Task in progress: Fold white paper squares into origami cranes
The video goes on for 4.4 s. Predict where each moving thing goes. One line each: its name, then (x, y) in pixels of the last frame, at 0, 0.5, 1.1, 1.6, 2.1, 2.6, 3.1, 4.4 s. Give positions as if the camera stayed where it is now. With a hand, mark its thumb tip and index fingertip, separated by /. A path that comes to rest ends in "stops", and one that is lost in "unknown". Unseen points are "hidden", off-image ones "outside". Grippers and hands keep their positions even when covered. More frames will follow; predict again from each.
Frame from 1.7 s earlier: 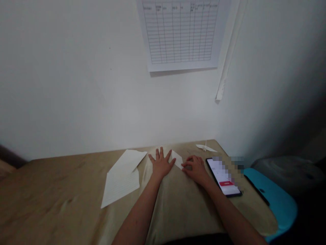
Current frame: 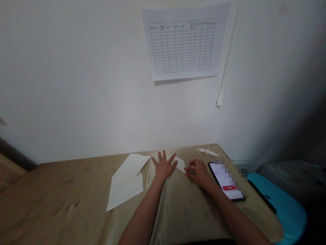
small folded white origami paper: (180, 164) (180, 164) (181, 170) stops
left hand: (177, 161)/(174, 154) (177, 166)/(174, 161) (183, 176)/(182, 163) (181, 176)/(179, 169) (181, 174)/(182, 172) (181, 175)/(182, 175) (180, 174)/(182, 174) (180, 172)/(182, 171)

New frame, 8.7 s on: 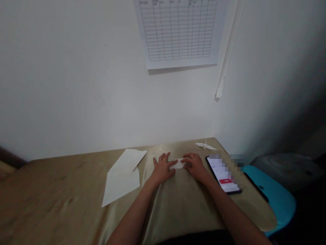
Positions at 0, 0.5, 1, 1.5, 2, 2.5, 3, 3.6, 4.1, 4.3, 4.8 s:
left hand: (172, 172)/(176, 162) (174, 170)/(177, 165) (176, 170)/(177, 167) (176, 166)/(176, 166) (175, 165)/(175, 166) (175, 165)/(174, 166) (174, 165)/(175, 164) (175, 166)/(176, 165) (176, 166)/(176, 164) (175, 166)/(176, 163) (172, 168)/(175, 163)

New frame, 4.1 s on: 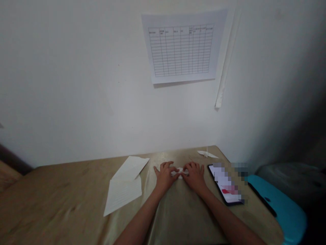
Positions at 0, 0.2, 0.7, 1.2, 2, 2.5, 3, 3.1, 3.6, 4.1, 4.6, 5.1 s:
right hand: (183, 172)/(184, 171) (184, 173)/(183, 171) (188, 174)/(182, 170) (191, 175)/(181, 169) (186, 173)/(181, 168) (190, 174)/(182, 170) (184, 173)/(182, 170) (184, 173)/(182, 170) (187, 173)/(182, 170) (187, 169)/(184, 167) stops

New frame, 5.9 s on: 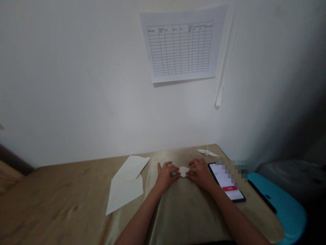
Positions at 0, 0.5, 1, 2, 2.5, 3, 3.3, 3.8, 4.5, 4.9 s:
right hand: (187, 176)/(187, 175) (188, 172)/(188, 172) (188, 172)/(188, 172) (187, 172)/(188, 172) (187, 173)/(188, 172) (186, 173)/(188, 172) (188, 173)/(187, 169) (191, 174)/(185, 170) (185, 173)/(186, 169) (189, 174)/(185, 167)

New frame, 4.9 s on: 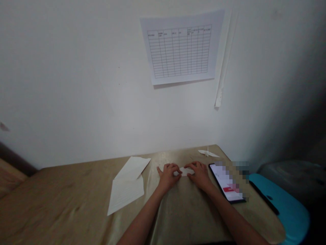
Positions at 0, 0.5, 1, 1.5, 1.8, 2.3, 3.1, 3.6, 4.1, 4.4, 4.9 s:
left hand: (180, 176)/(181, 174) (178, 177)/(181, 173) (176, 172)/(177, 168) (182, 176)/(181, 171) (181, 176)/(182, 170) (181, 179)/(182, 171) (181, 176)/(182, 170) (181, 174)/(181, 173) (179, 172)/(180, 172) stops
right hand: (190, 175)/(185, 168) (192, 174)/(187, 167) (188, 177)/(189, 173) (188, 175)/(188, 175) (189, 174)/(186, 170) (190, 174)/(186, 171) (187, 175)/(183, 174) (185, 174)/(183, 173) (186, 171)/(185, 171) stops

